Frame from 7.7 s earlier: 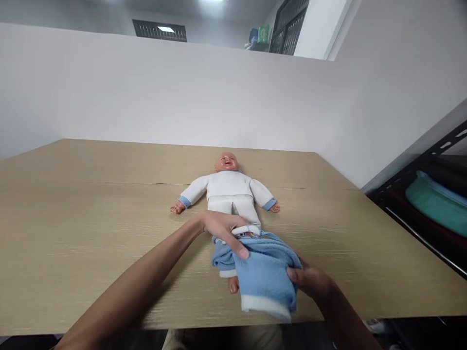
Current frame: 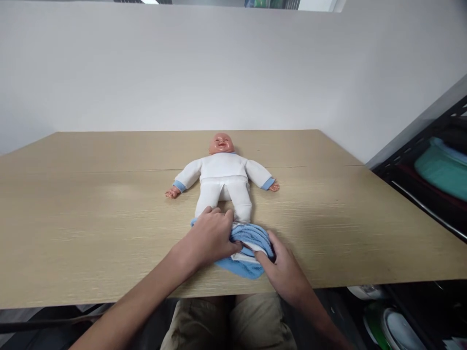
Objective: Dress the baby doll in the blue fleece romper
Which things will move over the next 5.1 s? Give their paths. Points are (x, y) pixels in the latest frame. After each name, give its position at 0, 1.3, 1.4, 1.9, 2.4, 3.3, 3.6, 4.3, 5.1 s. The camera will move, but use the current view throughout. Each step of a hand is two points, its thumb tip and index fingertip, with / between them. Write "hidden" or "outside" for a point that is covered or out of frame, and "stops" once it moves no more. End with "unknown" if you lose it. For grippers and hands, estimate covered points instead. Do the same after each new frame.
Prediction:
baby doll: (223, 178) (223, 178) (223, 178) (223, 178) (223, 178) (223, 178) (223, 185) stops
blue fleece romper: (241, 247) (239, 232) (239, 230) (239, 228) (232, 226) (229, 225) (225, 215) (222, 211) (222, 209)
left hand: (244, 246)/(232, 229) (235, 244)/(237, 220) (236, 240)/(235, 224) (229, 231)/(238, 220) (214, 228)/(213, 214) (206, 210)/(208, 212) (203, 186)/(202, 189) (200, 183)/(205, 187) (201, 183)/(198, 191)
right hand: (256, 250)/(256, 231) (257, 231)/(252, 218) (257, 224)/(252, 214) (254, 235)/(252, 216) (255, 206)/(254, 208) (254, 199)/(252, 197) (248, 192)/(247, 191) (244, 182)/(239, 178) (242, 178)/(240, 182)

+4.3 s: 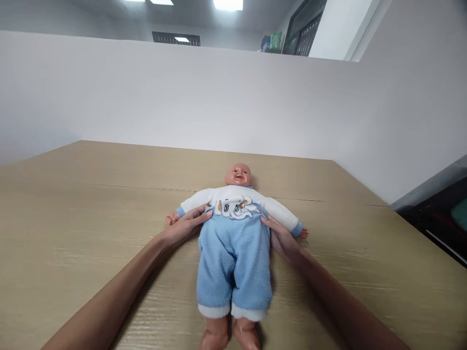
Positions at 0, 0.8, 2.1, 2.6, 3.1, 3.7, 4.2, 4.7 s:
baby doll: (236, 219) (234, 219) (232, 214) (232, 217) (226, 216) (224, 214) (222, 213) (227, 216)
left hand: (213, 213)/(217, 216) (215, 212)/(210, 220) (209, 202)/(215, 202) (214, 197)/(216, 200) (205, 198)/(205, 197) (204, 201)/(205, 199) (201, 203)/(202, 200) (190, 197)/(192, 194)
right hand: (261, 217)/(255, 210) (258, 211)/(255, 213) (262, 211)/(256, 203) (262, 208)/(259, 204) (264, 197)/(263, 206) (207, 196)/(199, 198) (220, 183)/(210, 178) (221, 188)/(211, 184)

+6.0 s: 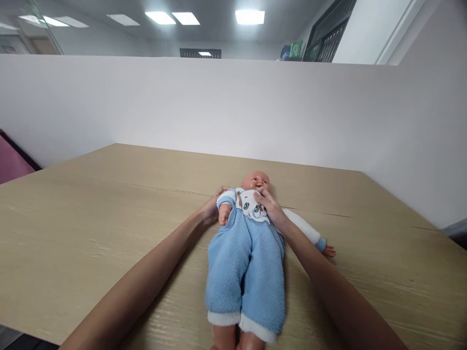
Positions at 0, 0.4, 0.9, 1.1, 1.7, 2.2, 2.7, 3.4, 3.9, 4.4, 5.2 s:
right hand: (254, 193)/(257, 198) (257, 193)/(259, 198) (257, 193)/(260, 197) (256, 192)/(260, 194) (309, 244)/(313, 226) (317, 229)/(319, 218) (275, 210)/(278, 203) (287, 208)/(284, 214) (281, 198)/(269, 207) (275, 211)/(274, 205) (304, 235)/(306, 220)

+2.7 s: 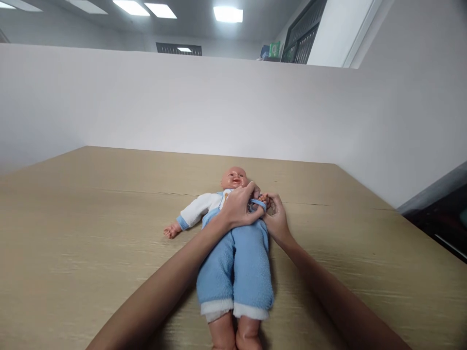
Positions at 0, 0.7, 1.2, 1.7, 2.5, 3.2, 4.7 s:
left hand: (259, 206)/(257, 199) (257, 199)/(252, 203) (251, 190)/(247, 194) (252, 195)/(246, 196) (252, 192)/(250, 189) (208, 215)/(210, 217) (274, 224)/(273, 203)
right hand: (258, 205)/(261, 198) (270, 201)/(268, 208) (264, 192)/(254, 202) (258, 205)/(258, 200) (286, 225)/(287, 211) (259, 221)/(257, 226) (279, 223)/(286, 205)

